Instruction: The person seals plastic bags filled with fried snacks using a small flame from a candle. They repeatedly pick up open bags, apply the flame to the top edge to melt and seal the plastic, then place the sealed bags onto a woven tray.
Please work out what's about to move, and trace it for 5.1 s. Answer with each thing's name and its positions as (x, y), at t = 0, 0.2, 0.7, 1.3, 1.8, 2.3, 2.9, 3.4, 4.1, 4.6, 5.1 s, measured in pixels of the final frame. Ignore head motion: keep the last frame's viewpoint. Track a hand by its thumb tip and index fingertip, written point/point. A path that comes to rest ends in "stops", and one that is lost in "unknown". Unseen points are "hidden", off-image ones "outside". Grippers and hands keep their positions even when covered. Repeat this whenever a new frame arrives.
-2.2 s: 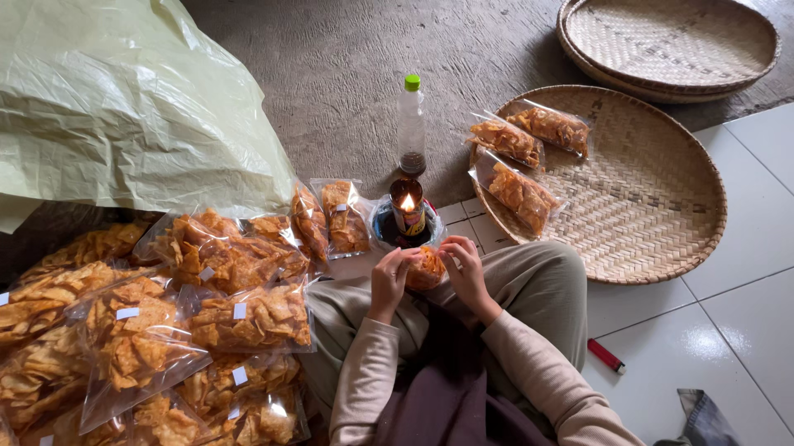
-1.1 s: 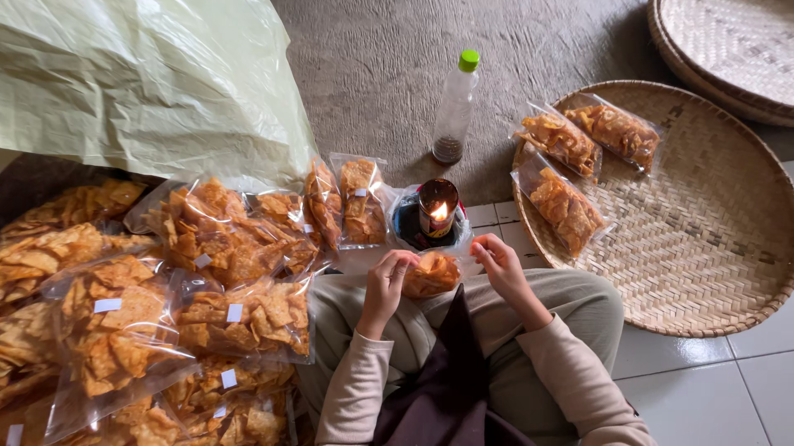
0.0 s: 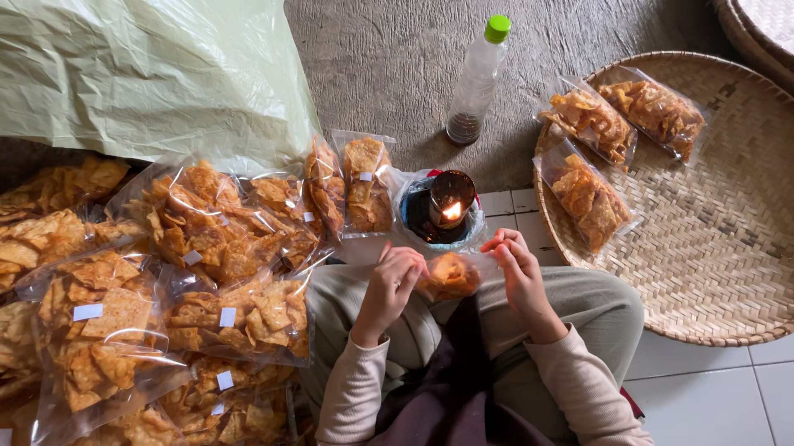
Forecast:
clear plastic bag of fried chips: (450, 275) (452, 274) (451, 279) (448, 281) (450, 284) (451, 291) (462, 319) (452, 283) (439, 293) (442, 285) (448, 284)
left hand: (418, 264)/(420, 274) (425, 258)/(424, 263) (420, 263)/(423, 272) (442, 277)/(434, 266) (445, 280)/(441, 271) (441, 287)/(442, 275) (457, 284)/(456, 272) (436, 228)/(425, 224) (446, 235)/(439, 236) (440, 224)/(429, 227) (443, 224)/(429, 228)
right hand: (498, 244)/(486, 252) (496, 240)/(487, 238) (492, 257)/(495, 244) (457, 275)/(460, 264) (458, 282)/(454, 269) (455, 285)/(454, 279) (472, 284)/(474, 279) (472, 234)/(472, 235) (462, 236)/(460, 237) (464, 226)/(461, 229) (467, 225)/(465, 228)

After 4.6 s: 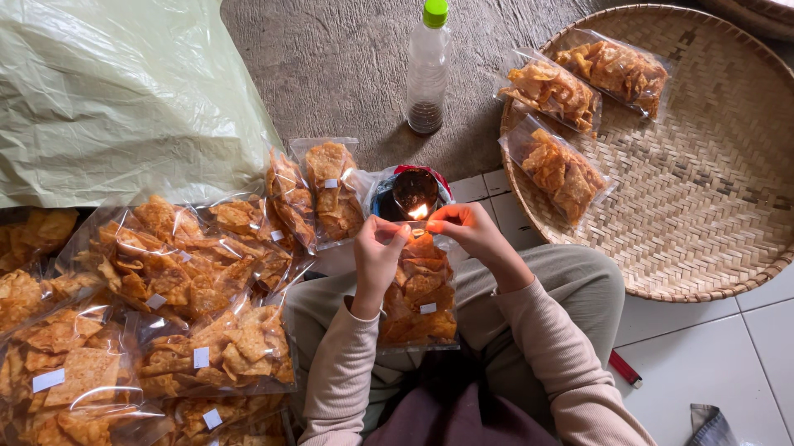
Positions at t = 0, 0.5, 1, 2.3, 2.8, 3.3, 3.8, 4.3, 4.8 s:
clear plastic bag of fried chips: (418, 289) (424, 287) (430, 285) (440, 284) (443, 285) (445, 289) (455, 300) (440, 295) (436, 286)
left hand: (407, 227)/(397, 231) (410, 226)/(396, 232) (412, 227)/(400, 232) (416, 226)/(412, 231) (418, 226)/(416, 233) (421, 229)/(419, 236) (431, 244)/(428, 249) (432, 244)/(428, 241) (414, 229)/(410, 232)
right hand: (432, 226)/(429, 229) (435, 224)/(434, 227) (444, 224)/(447, 226) (464, 226)/(465, 223) (470, 228)/(470, 226) (469, 234)/(467, 227) (454, 265)/(427, 237) (445, 239)/(443, 237) (438, 226)/(438, 225)

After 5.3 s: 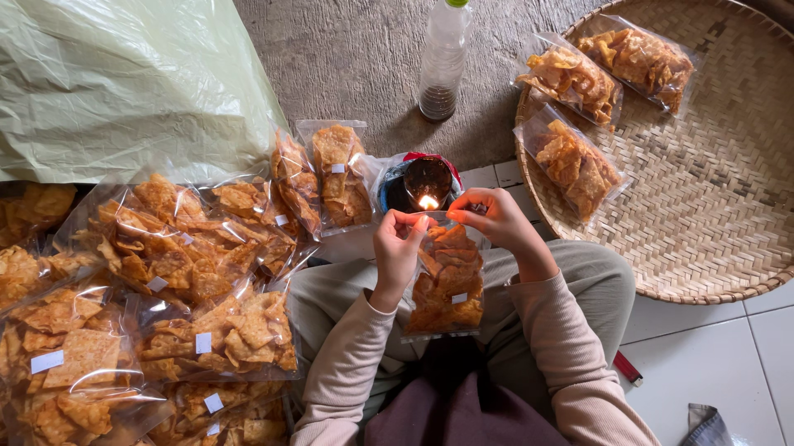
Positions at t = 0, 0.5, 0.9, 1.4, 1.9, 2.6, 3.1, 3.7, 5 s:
clear plastic bag of fried chips: (445, 276) (441, 276) (437, 277) (430, 277) (428, 277) (427, 276) (425, 275) (426, 274) (424, 287)
left hand: (423, 219)/(420, 222) (416, 217)/(412, 221) (412, 217)/(407, 222) (403, 217)/(397, 223) (396, 217)/(389, 226) (389, 217)/(385, 228) (387, 220)/(382, 230) (383, 223)/(379, 231) (390, 252)/(383, 259)
right hand: (453, 216)/(453, 213) (448, 215)/(450, 214) (444, 216)/(448, 216) (440, 215)/(444, 218) (439, 216)/(444, 222) (441, 216)/(447, 220) (441, 213)/(452, 219) (442, 214)/(456, 218) (462, 232)/(467, 223)

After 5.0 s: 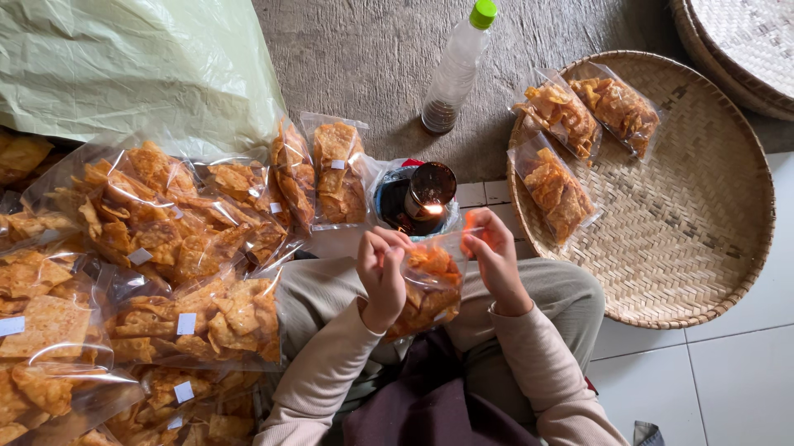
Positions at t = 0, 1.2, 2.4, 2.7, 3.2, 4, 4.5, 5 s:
clear plastic bag of fried chips: (424, 285) (435, 317) (428, 304) (428, 296) (421, 282) (416, 280) (410, 281) (404, 284)
left hand: (396, 247)/(390, 253) (420, 278)/(413, 288) (425, 253)/(403, 256) (416, 241)/(417, 246) (401, 221)/(401, 231) (396, 220)/(395, 229) (391, 221)/(389, 230) (385, 226)/(381, 236)
right hand: (464, 236)/(469, 228) (441, 281)/(445, 269) (456, 253)/(458, 249) (455, 237)/(456, 241) (446, 219)/(456, 227) (446, 217)/(454, 225) stops

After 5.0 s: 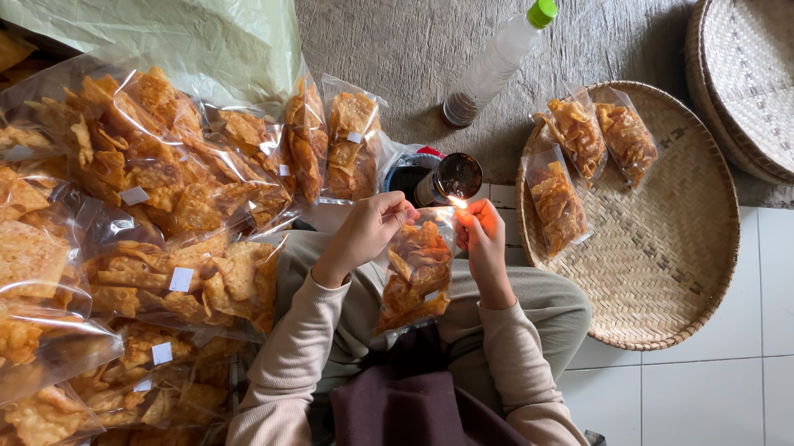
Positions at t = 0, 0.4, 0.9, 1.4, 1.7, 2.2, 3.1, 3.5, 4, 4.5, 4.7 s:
clear plastic bag of fried chips: (416, 273) (411, 272) (408, 274) (404, 274) (420, 279) (423, 288) (420, 295) (420, 293) (428, 302) (412, 299) (344, 249)
left hand: (409, 209)/(402, 219) (404, 211)/(397, 219) (400, 211)/(396, 219) (400, 209)/(394, 217) (424, 229)/(424, 227) (436, 240)/(435, 236) (438, 247)/(440, 240) (437, 244)/(438, 240) (454, 276)/(447, 248) (423, 365)/(404, 293) (358, 327)/(331, 275)
right hand: (462, 211)/(467, 218) (461, 213)/(467, 219) (459, 213)/(466, 221) (459, 214)/(466, 223) (483, 234)/(486, 214) (492, 248)/(487, 228) (478, 256)/(470, 240) (490, 252)/(491, 248) (514, 279)/(511, 280) (520, 305)/(514, 305) (538, 298)/(531, 300)

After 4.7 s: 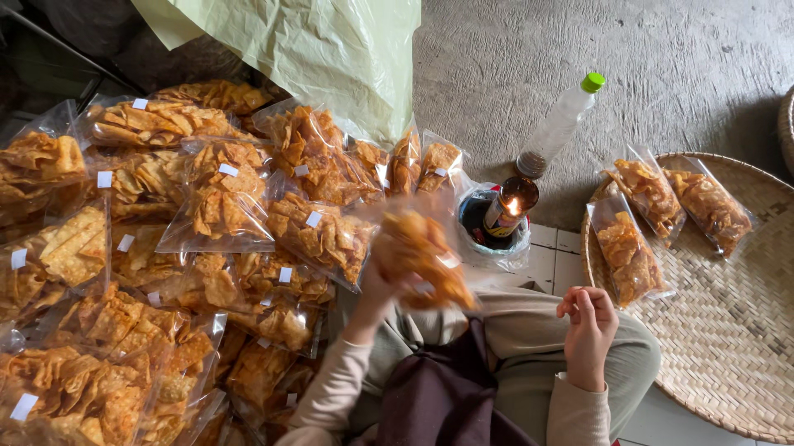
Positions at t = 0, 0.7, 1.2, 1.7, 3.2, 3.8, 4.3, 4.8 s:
clear plastic bag of fried chips: (419, 258) (248, 102) stops
clear plastic bag of fried chips: (625, 251) (625, 251) (625, 251) (632, 265) (497, 291) (494, 281) (491, 288) (488, 277)
left hand: (423, 272)/(410, 236) (358, 217)/(356, 200) (511, 255)/(538, 259) (507, 258)/(522, 261) (518, 296)/(517, 238) (523, 281)/(523, 256) (507, 261)/(516, 258) (484, 230)/(485, 241)
right hand: (585, 292)/(577, 294) (544, 294)/(545, 277) (573, 230)/(596, 203) (618, 186)/(620, 188) (538, 279)/(543, 240) (541, 264)/(542, 251) (523, 272)/(532, 268) (556, 242)/(544, 242)

